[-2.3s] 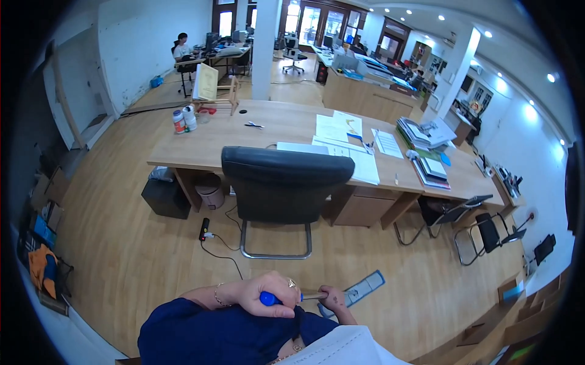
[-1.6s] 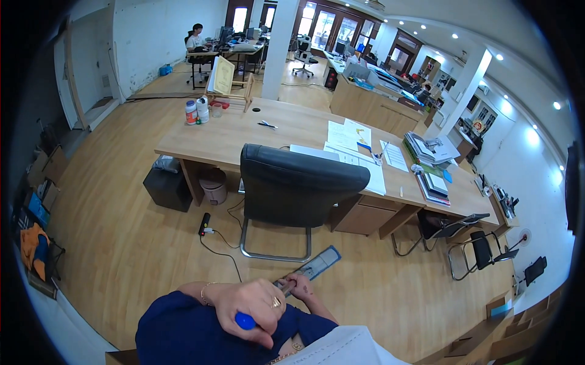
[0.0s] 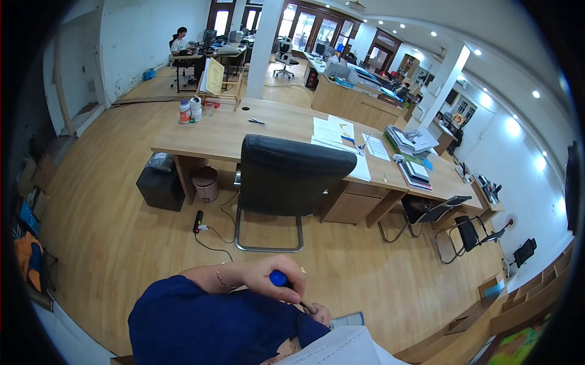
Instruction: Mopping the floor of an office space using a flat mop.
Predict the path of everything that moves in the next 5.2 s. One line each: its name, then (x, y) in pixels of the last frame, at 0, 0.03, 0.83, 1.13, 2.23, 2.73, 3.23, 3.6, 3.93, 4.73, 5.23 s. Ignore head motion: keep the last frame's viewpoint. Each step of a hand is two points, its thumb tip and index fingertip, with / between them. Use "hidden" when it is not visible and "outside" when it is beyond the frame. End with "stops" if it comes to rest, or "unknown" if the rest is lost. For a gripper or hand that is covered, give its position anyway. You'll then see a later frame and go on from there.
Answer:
flat mop with blue-tipped metal handle: (310, 308) (306, 305) (225, 257) (221, 252) (252, 316) (246, 326) (200, 273) (183, 250) (187, 257) (244, 299) (219, 282)
left hand: (297, 306)/(294, 305) (287, 304)/(284, 302) (161, 268)/(164, 263) (148, 262)/(152, 257) (174, 326)/(180, 323) (172, 319)/(175, 319) (115, 258)/(121, 259) (101, 254)/(109, 252) (103, 259)/(109, 255) (170, 279)/(180, 282) (143, 243)/(149, 246)
right hand: (306, 312)/(312, 315) (302, 307)/(308, 311) (239, 266)/(242, 267) (234, 264)/(240, 266) (264, 312)/(270, 317) (261, 328)/(265, 329) (224, 284)/(229, 284) (206, 261)/(211, 261) (209, 265)/(216, 269) (265, 308)/(267, 309) (246, 296)/(249, 299)

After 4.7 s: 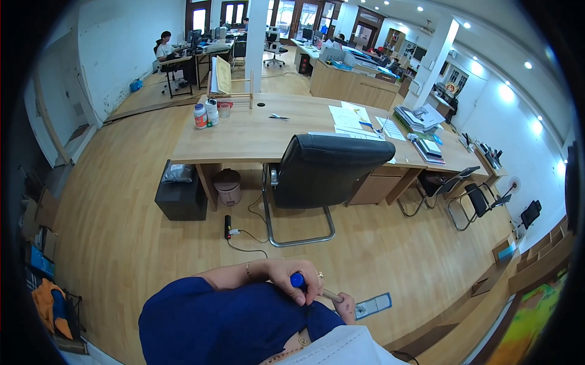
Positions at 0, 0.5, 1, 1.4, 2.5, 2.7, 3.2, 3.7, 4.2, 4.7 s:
flat mop with blue-tipped metal handle: (333, 297) (311, 289) (285, 272) (277, 269) (292, 293) (304, 302) (295, 289) (303, 278) (350, 295) (323, 301)
left hand: (301, 307)/(305, 305) (260, 283)/(263, 282) (135, 222)/(146, 218) (196, 186)/(209, 195) (283, 260)/(274, 256) (310, 285)/(296, 277) (295, 273)/(279, 270) (324, 308)/(309, 297) (346, 306)/(342, 296) (323, 307)/(318, 301)
right hand: (334, 299)/(335, 300) (318, 293)/(321, 295) (271, 279)/(275, 278) (283, 291)/(294, 297) (292, 304)/(297, 315) (301, 304)/(307, 310) (288, 289)/(297, 293) (294, 270)/(298, 266) (400, 318)/(404, 293) (373, 364)/(389, 346)

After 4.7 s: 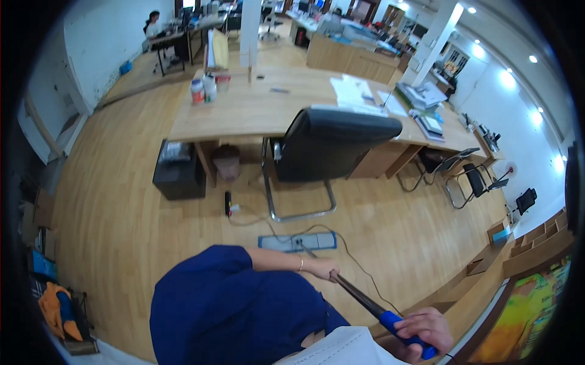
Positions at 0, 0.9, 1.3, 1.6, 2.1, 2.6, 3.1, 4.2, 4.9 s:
flat mop with blue-tipped metal handle: (342, 281) (305, 282) (263, 258) (254, 252) (282, 272) (332, 304) (367, 323) (380, 244) (388, 213)
left hand: (334, 283)/(330, 278) (295, 282)/(292, 279) (258, 260)/(253, 259) (249, 252)/(244, 251) (273, 270)/(266, 267) (321, 294)/(311, 290) (348, 308)/(347, 305) (366, 254)/(366, 250) (448, 183)/(456, 185)
right hand: (412, 346)/(425, 328) (400, 343)/(414, 329) (344, 291)/(349, 286) (325, 278)/(331, 280) (381, 289)/(381, 294) (486, 355)/(476, 342) unknown

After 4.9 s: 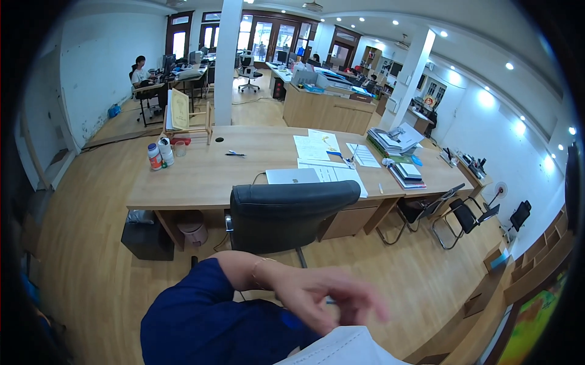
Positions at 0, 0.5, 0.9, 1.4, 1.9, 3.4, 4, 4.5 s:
flat mop with blue-tipped metal handle: (332, 302) (340, 296) (358, 275) (355, 279) (333, 311) (419, 323) (411, 289) (415, 263)
left hand: (342, 331)/(383, 311) (366, 336)/(350, 331) (388, 298)/(373, 297) (378, 303)/(366, 302) (336, 325)/(320, 321) (444, 319)/(426, 320) (442, 324)/(436, 316) (453, 276)/(443, 270)
right hand: (305, 299)/(309, 301) (317, 289)/(321, 292) (341, 271)/(345, 273) (339, 275)/(344, 276) (321, 309)/(327, 313) (381, 318)/(385, 322) (385, 292)/(389, 295) (387, 269)/(393, 271)

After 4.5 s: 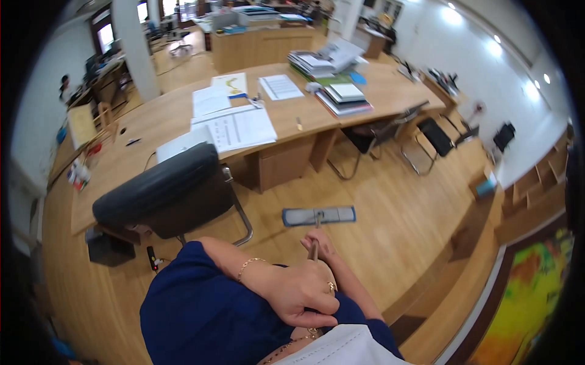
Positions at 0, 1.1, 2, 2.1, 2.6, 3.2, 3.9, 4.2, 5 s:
flat mop with blue-tipped metal handle: (314, 250) (344, 227) (377, 216) (382, 222) (375, 243) (401, 251) (441, 250) (443, 243) (436, 199)
left hand: (332, 322)/(310, 308) (384, 262)/(373, 263) (398, 231)/(389, 232) (408, 229)/(399, 231) (411, 210)/(393, 221) (453, 219)/(440, 227) (467, 243)/(460, 245) (461, 240)/(453, 238) (477, 179)/(470, 181)
right hand: (301, 243)/(311, 244) (322, 227)/(328, 229) (359, 220)/(365, 221) (360, 220)/(366, 223) (361, 248)/(365, 255) (378, 256)/(382, 265) (419, 247)/(420, 254) (426, 245)/(428, 249) (401, 210)/(403, 211)

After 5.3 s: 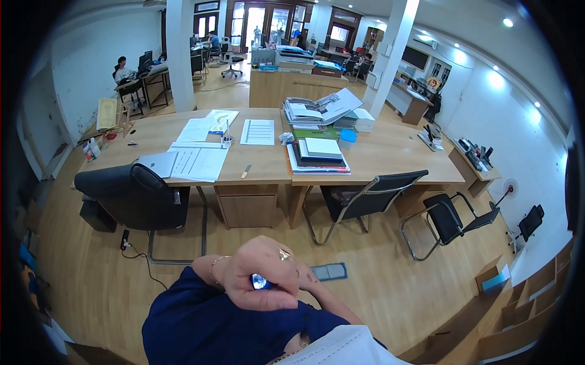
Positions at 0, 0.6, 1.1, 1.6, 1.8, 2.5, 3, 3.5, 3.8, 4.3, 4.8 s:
flat mop with blue-tipped metal handle: (292, 276) (340, 276) (356, 288) (361, 322) (371, 327) (361, 316) (346, 309) (383, 337) (402, 350) (413, 328) (411, 280)
left hand: (292, 306)/(294, 298) (360, 310)/(353, 308) (371, 323)/(363, 320) (383, 324)/(374, 321) (397, 330)/(387, 327) (383, 344)/(372, 342) (362, 364)/(354, 359) (406, 347)/(401, 346) (428, 351)/(421, 351) (447, 347)/(438, 346) (454, 318)/(445, 312)
right hand: (285, 277)/(287, 274) (325, 276)/(328, 275) (338, 284)/(344, 287) (342, 320)/(348, 323) (352, 328)/(357, 331) (341, 308)/(346, 310) (326, 294)/(332, 297) (363, 332)/(367, 333) (384, 343)/(386, 343) (390, 314)/(391, 314) (388, 278)/(393, 272)

